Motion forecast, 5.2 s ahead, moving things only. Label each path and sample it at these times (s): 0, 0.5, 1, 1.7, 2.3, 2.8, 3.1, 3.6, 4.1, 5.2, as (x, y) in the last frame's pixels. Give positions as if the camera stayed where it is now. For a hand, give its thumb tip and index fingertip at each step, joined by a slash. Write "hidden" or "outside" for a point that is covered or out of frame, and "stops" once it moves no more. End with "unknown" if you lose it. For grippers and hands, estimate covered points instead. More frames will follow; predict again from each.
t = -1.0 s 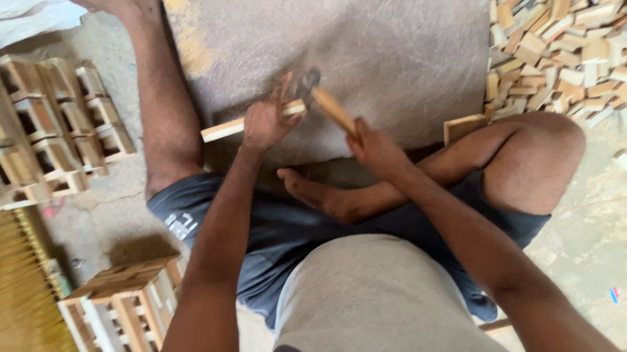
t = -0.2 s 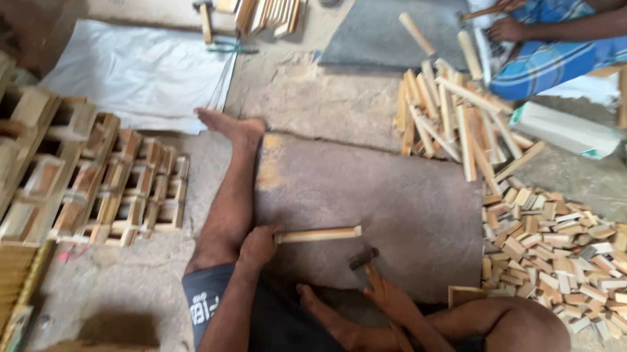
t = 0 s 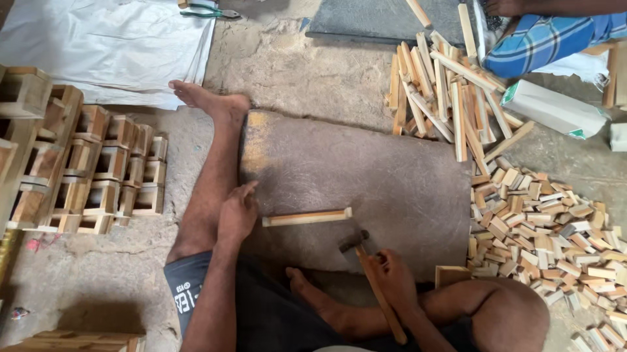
wooden-handled hammer: (373, 282) (367, 278) (367, 278) (367, 278) (367, 278) (364, 284) (381, 254) (393, 246) (377, 231) (393, 270)
wooden slat with end blocks: (308, 217) (308, 217) (308, 217) (308, 217) (295, 227) (297, 227) (297, 226) (297, 222) stops
plain wooden slat: hidden hidden (450, 68) (390, 184) (299, 220) (304, 222) (304, 222) (301, 218) stops
left hand: (254, 200)/(257, 185) (273, 196)/(273, 179) (271, 191)/(270, 176) (298, 202)/(296, 187) (345, 225)/(339, 207) (344, 226)/(340, 211) (341, 225)/(339, 213) (341, 223)/(337, 206) (343, 221)/(335, 185) (347, 233)/(344, 218)
right hand: (374, 258)/(380, 254) (425, 126)/(437, 120) (465, 79)/(465, 84) (412, 238)/(403, 235) (377, 286)/(379, 268) (357, 295)/(365, 283) (375, 266)/(384, 252) (382, 256)/(391, 233) (381, 246)/(386, 228) (380, 279)/(384, 277)

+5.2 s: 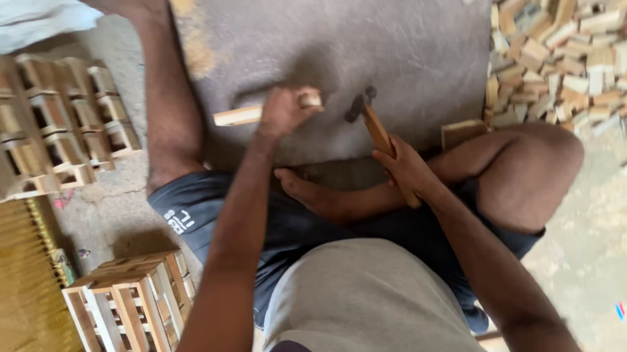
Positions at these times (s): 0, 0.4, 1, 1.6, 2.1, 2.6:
wooden-handled hammer: (382, 142) (373, 130) (379, 116) (364, 127) (366, 157) (352, 164)
wooden slat with end blocks: (268, 112) (271, 119) (272, 120) (271, 119) (314, 123) (187, 169)
plain wooden slat: (266, 109) (270, 115) (271, 116) (270, 115) (296, 115) (179, 179)
left hand: (325, 112)/(319, 95) (322, 111)/(314, 97) (323, 110)/(317, 93) (323, 110)/(309, 54) (323, 92)/(323, 80) (186, 180)/(141, 151)
right hand: (373, 154)/(379, 151) (359, 145)/(363, 138) (368, 145)/(375, 118) (364, 136)/(367, 121) (352, 154)/(359, 119) (295, 197)/(284, 184)

